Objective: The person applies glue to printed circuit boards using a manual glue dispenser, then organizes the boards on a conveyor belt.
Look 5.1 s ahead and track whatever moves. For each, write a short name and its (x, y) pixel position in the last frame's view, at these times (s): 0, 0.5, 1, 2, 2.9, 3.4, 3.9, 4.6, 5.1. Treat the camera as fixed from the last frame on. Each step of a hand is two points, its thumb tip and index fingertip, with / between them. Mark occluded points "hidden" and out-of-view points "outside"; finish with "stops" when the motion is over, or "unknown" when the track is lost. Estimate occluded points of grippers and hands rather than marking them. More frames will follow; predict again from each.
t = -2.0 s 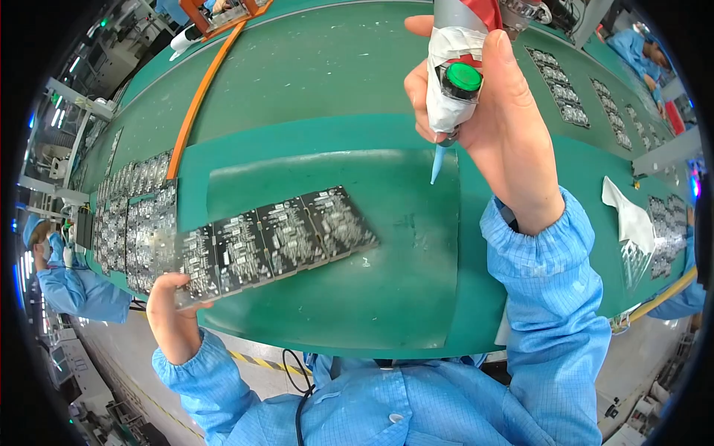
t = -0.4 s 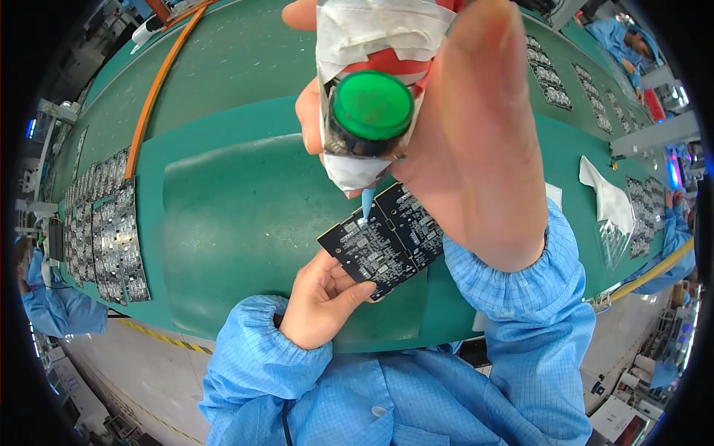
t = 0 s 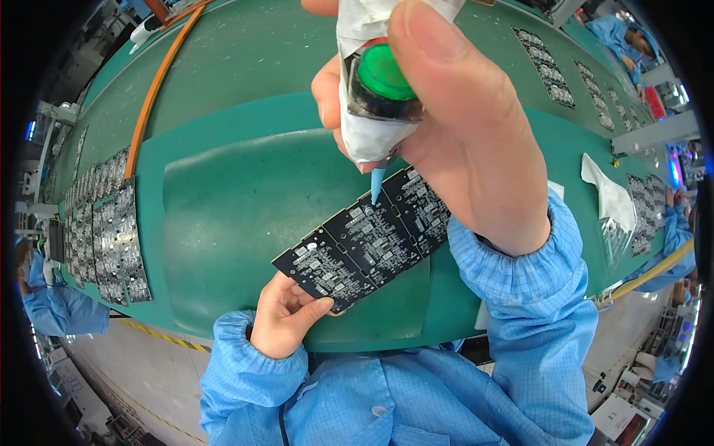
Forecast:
glue dispenser with green button and blue nozzle: (382, 78) (370, 80) (388, 64) (398, 58) (335, 22) (474, 54) stops
black four-section circuit board panel: (396, 229) (394, 226) (360, 241) (322, 254) (298, 245) (253, 76) (413, 32) (449, 27) (449, 27)
black four-section circuit board panel: hidden hidden hidden hidden hidden hidden hidden (230, 11) (224, 43)
left hand: (330, 301)/(324, 256) (332, 300)/(326, 257) (299, 314)/(290, 274) (270, 326)/(258, 284) (245, 319)/(232, 273) (213, 134)/(213, 108) (273, 74)/(289, 63) (273, 79)/(280, 71) (216, 75)/(202, 55)
right hand: outside/(270, 42) outside/(232, 50) outside/(223, 52) outside/(180, 76) outside (435, 28)/(448, 13) (499, 53)/(488, 50) (526, 77)/(517, 82) (533, 65)/(515, 63)

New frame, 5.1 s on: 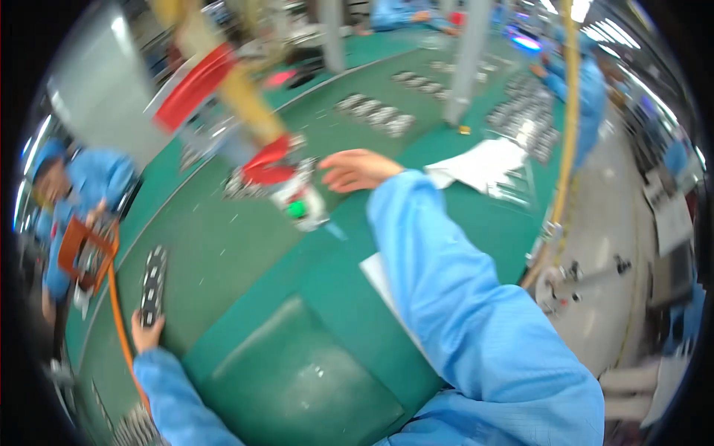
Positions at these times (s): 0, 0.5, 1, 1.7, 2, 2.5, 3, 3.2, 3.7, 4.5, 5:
glue dispenser with green button and blue nozzle: (290, 195) (235, 207) (177, 289) (173, 336) (188, 311) (235, 361) (236, 355) (238, 352) (240, 350) (240, 338) (245, 327)
black four-section circuit board panel: (153, 287) (199, 355) (225, 379) (259, 316) (310, 330) (300, 375) (295, 383) (295, 380) (287, 372) (281, 371) (276, 371)
left hand: (165, 312)/(144, 300) (204, 409)/(170, 388) (197, 432)/(199, 417) (216, 387)/(205, 363) (260, 373)/(250, 349) (277, 383)/(269, 360) (269, 384)/(258, 348) (268, 381)/(257, 344) (258, 382)/(246, 347) unknown
right hand: (343, 156)/(333, 165) (248, 243)/(226, 203) (204, 344)/(180, 284) (219, 398)/(184, 323) (215, 388)/(177, 316) (254, 423)/(186, 358) (239, 411)/(180, 359) (245, 413)/(186, 361) (252, 405)/(193, 361) (227, 390)/(186, 356) (203, 369)/(183, 339)

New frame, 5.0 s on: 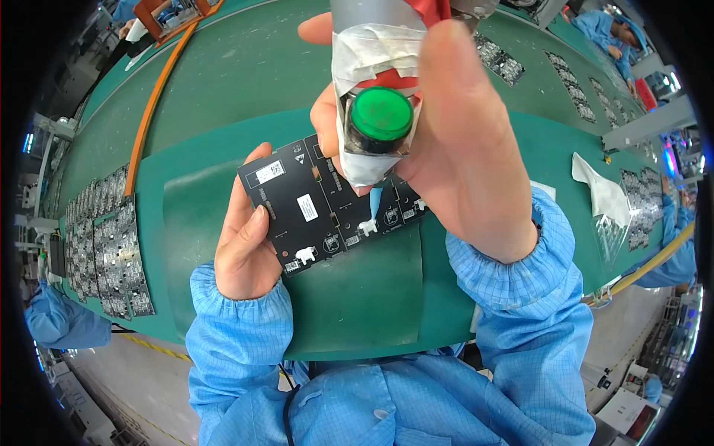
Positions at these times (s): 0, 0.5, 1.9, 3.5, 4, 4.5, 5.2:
glue dispenser with green button and blue nozzle: (377, 100) (384, 94) (394, 82) (413, 9) outside (387, 97) (370, 111)
black four-section circuit board panel: (374, 187) (342, 191) (286, 208) hidden (212, 161) (408, 208) (423, 225)
left hand: (261, 201)/(274, 153) (219, 221)/(227, 166) (177, 245)/(177, 192) unknown
right hand: (398, 16)/(306, 19) (375, 6)/(322, 37) outside/(334, 30) outside (417, 7)/outside (326, 86)/(271, 67) (306, 105)/(249, 88)

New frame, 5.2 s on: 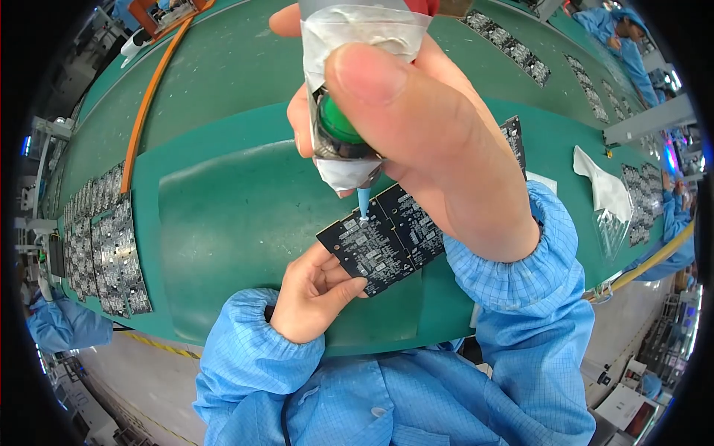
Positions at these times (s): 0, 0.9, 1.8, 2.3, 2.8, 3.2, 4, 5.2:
glue dispenser with green button and blue nozzle: (346, 98) (361, 86) (364, 72) (359, 76) (376, 69) (371, 63) (389, 45) (439, 9)
black four-section circuit board panel: (418, 217) (398, 229) (351, 247) (350, 253) (319, 266) (315, 270) (272, 199) (469, 37)
left hand: (360, 281)/(361, 231) (320, 297)/(318, 253) (283, 317)/(277, 276) (284, 319)/(279, 278) (262, 333)/(256, 293) (259, 335)/(249, 295) (224, 284)/(213, 244) (205, 85)/(187, 65)
right hand: (262, 94)/(224, 82) (329, 40)/(251, 53) outside/(277, 24) (399, 14)/(285, 33) outside/(303, 8) outside/(317, 6) (427, 5)/(364, 16) (484, 46)/(438, 14)

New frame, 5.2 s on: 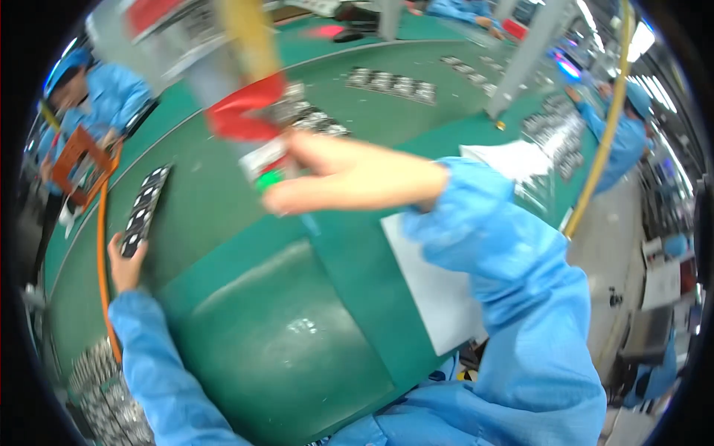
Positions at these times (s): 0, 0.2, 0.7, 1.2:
glue dispenser with green button and blue nozzle: (262, 156) (229, 163) (231, 239) (245, 247)
black four-section circuit board panel: (145, 210) (147, 236) (236, 312) (260, 293)
left hand: (147, 240)/(126, 224) (143, 289)/(118, 259) (188, 378)/(165, 355) (218, 340)/(200, 298)
right hand: (294, 181)/(272, 146) (210, 208)/(194, 169) (206, 223)/(183, 206) (213, 248)/(200, 211)

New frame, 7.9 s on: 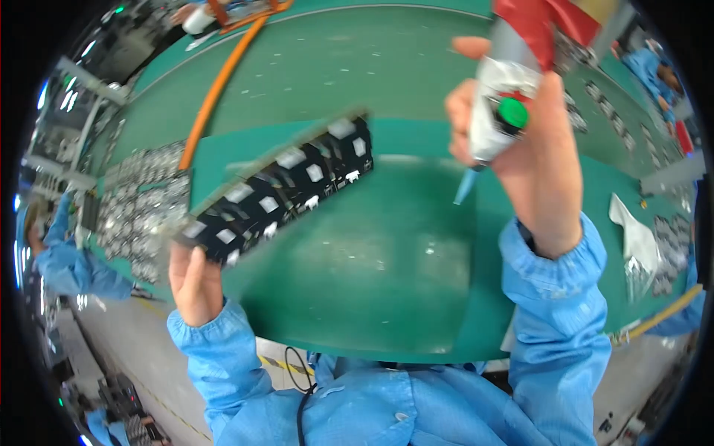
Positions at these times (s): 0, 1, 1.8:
glue dispenser with green button and blue nozzle: (504, 103) (477, 134) (467, 145)
black four-section circuit board panel: (279, 192) (451, 227) (472, 251)
left hand: (202, 252)/(194, 217) (386, 276)/(385, 230) (408, 294)/(415, 250)
right hand: (555, 65)/(462, 51) (539, 76)/(431, 57) (495, 72)/(412, 64)

